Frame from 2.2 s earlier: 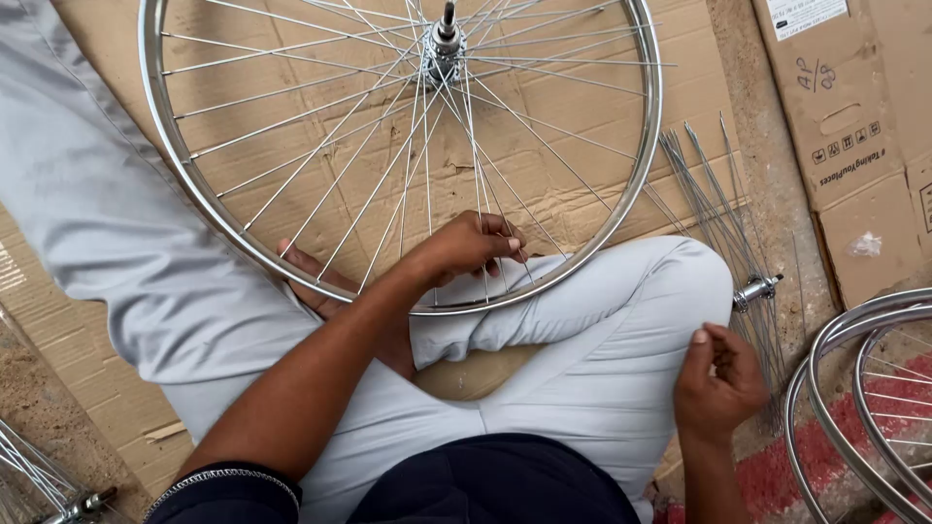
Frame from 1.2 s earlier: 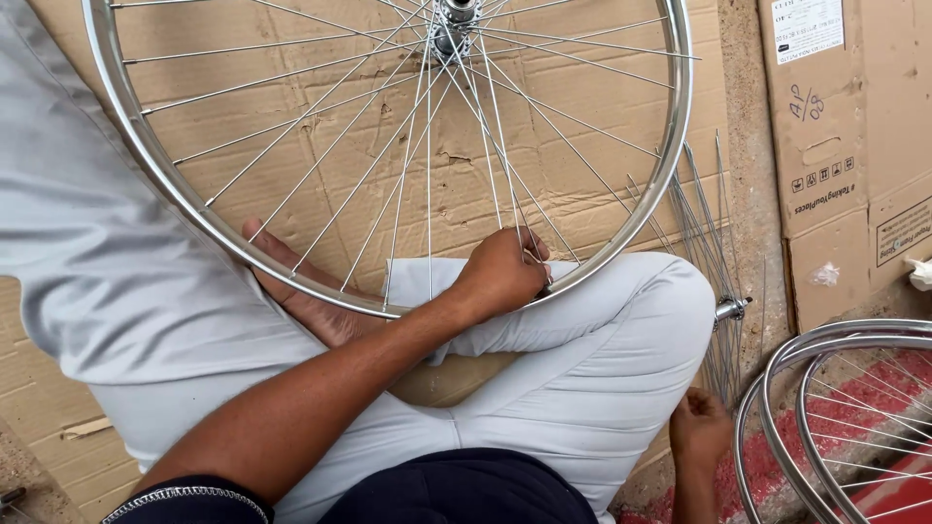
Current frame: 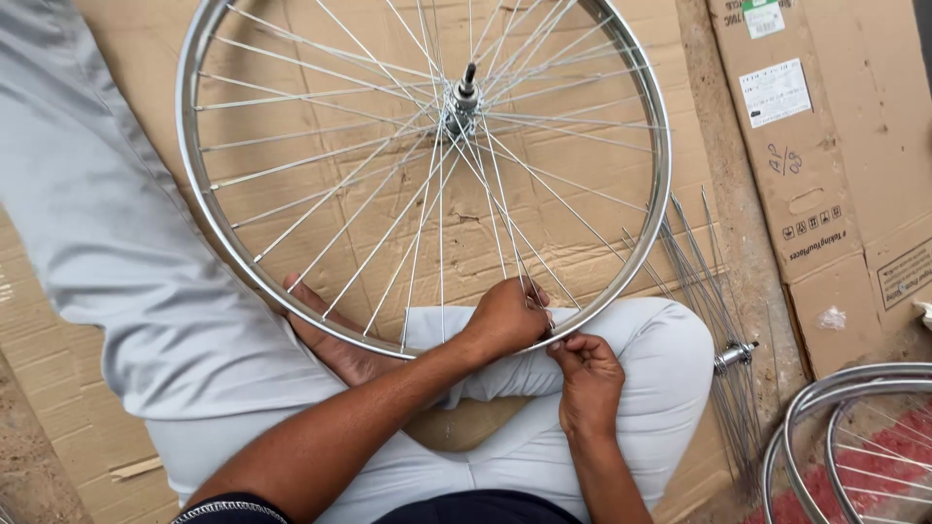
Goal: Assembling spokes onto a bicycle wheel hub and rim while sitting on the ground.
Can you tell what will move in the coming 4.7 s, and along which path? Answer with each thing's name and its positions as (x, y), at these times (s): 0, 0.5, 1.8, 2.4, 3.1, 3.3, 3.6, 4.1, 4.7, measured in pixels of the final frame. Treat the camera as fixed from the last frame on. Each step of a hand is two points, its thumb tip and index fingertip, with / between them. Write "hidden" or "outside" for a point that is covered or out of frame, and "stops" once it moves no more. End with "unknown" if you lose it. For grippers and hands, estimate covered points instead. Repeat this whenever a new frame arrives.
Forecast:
spoked bicycle wheel: (449, 122) (458, 129) (457, 102) (454, 107) (446, 110) (445, 125) (452, 122) (484, 163) (479, 161)
left hand: (545, 315)/(539, 306) (547, 318)/(540, 306) (549, 305)/(544, 297) (549, 308)/(546, 299) (549, 304)/(541, 286) (549, 309)/(534, 293) (545, 305)/(524, 291) (524, 323)/(510, 302) (525, 326)/(511, 305)
right hand: (556, 343)/(568, 344) (560, 340)/(568, 343) (565, 328)/(572, 332) (561, 329)/(567, 332) (540, 336)/(553, 324) (530, 346)/(547, 325) (562, 366)/(567, 348) (683, 418)/(683, 415) (663, 407)/(665, 407)

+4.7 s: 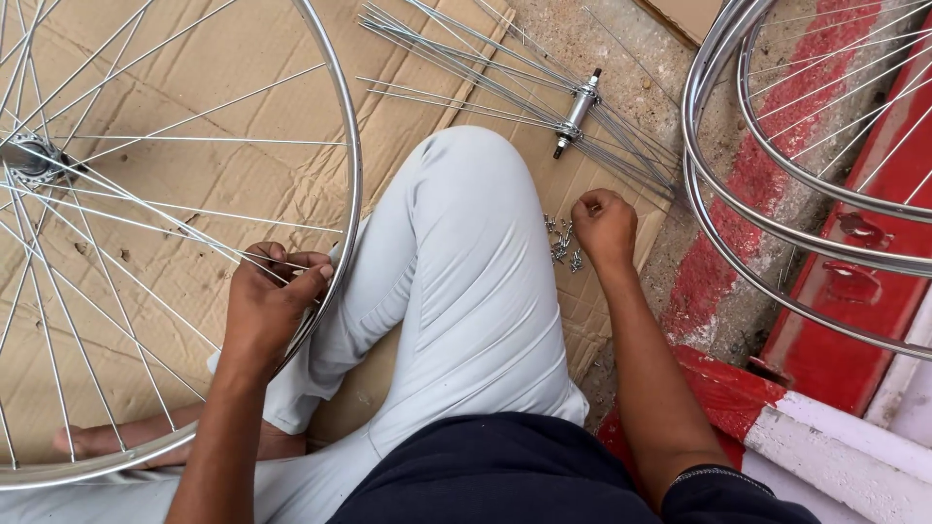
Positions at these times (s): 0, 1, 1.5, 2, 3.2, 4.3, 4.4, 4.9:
spoked bicycle wheel: (41, 166) outside (35, 172) (61, 185) (51, 181) (32, 161) (34, 163) (18, 165)
left hand: (321, 266)/(288, 258) (306, 234)/(281, 238) (305, 231)/(282, 235) (321, 240)/(294, 239) (330, 250)/(292, 234) (343, 270)/(306, 244) (343, 271)/(309, 242) (343, 259)/(311, 232)
right hand: (579, 206)/(582, 204) (352, 282)/(347, 271) (354, 258)/(356, 258) (355, 253)/(360, 245) unknown

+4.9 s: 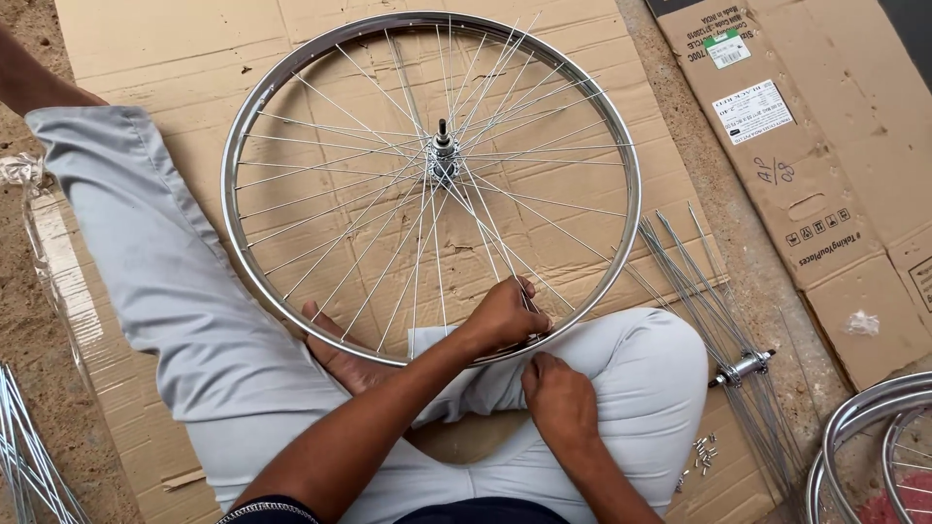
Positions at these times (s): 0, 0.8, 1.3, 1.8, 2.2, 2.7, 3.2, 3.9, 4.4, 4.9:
spoked bicycle wheel: (440, 172) (430, 165) (426, 169) (422, 181) (419, 182) (423, 172) (428, 168) (444, 175) (428, 181) (416, 178)
left hand: (547, 324)/(532, 296) (540, 319)/(520, 298) (505, 319)/(497, 317) (521, 296)/(515, 295) (520, 301)/(512, 299) (519, 330)/(503, 305) (513, 333)/(496, 306) (480, 328)/(469, 301) (388, 342)/(379, 309) (453, 222)/(453, 228)
right hand: (530, 365)/(538, 373) (532, 368)/(544, 333) (539, 362)/(540, 344) (537, 341)/(549, 336) (529, 343)/(539, 340) (522, 348)/(533, 337) (511, 358)/(519, 344) (541, 338)/(541, 321) (439, 363)/(454, 353) (506, 233)/(520, 237)

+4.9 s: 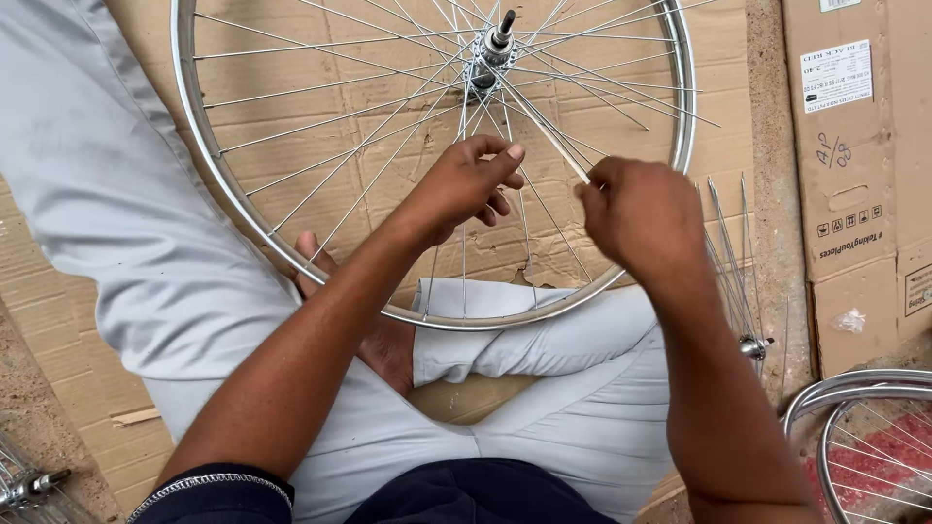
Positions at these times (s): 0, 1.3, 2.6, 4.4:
spoked bicycle wheel: (469, 82) (481, 56) (468, 79) (495, 32)
left hand: (513, 161)/(503, 163) (557, 251)/(553, 254) (566, 273)/(567, 263) (572, 267)/(571, 227)
right hand: (574, 188)/(586, 194) (710, 398)/(714, 394) (582, 303)/(592, 301) unknown

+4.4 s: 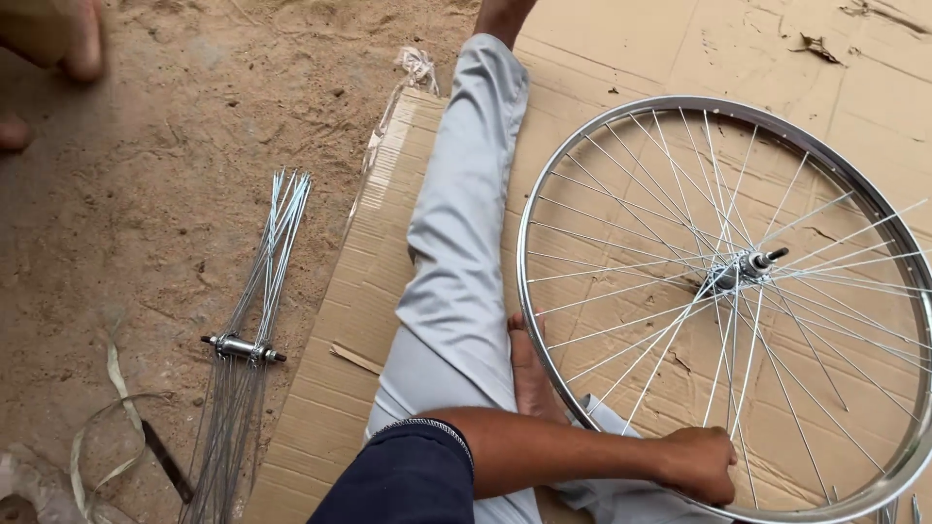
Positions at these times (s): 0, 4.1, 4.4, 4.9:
spoked bicycle wheel: (731, 285) (711, 227) (682, 231) (740, 310)
left hand: (716, 492)/(726, 460) (631, 156)/(635, 134) (634, 398)/(638, 371) (636, 437)/(622, 415)

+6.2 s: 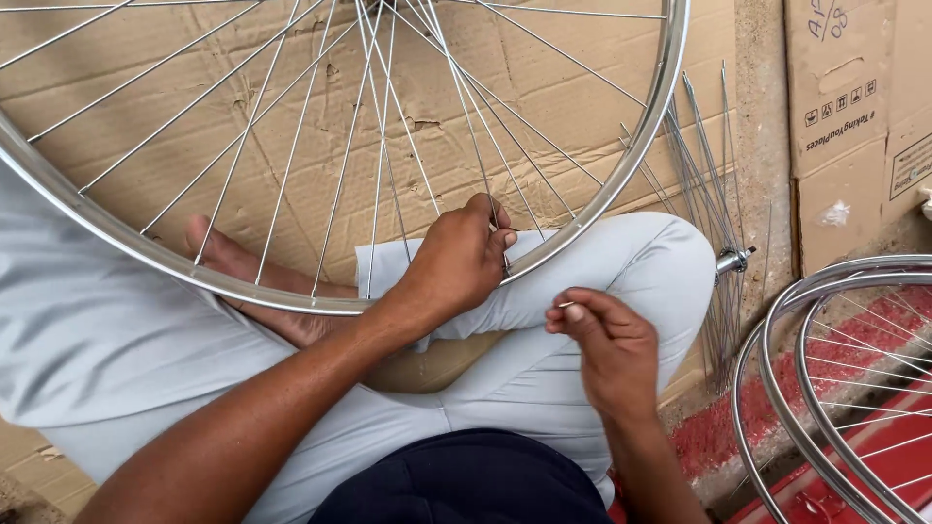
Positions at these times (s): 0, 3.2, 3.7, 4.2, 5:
spoked bicycle wheel: (357, 4) outside (325, 11) (446, 124) (446, 124)
left hand: (509, 231)/(498, 228) (579, 242)/(553, 207) (509, 250)/(487, 221) outside outside

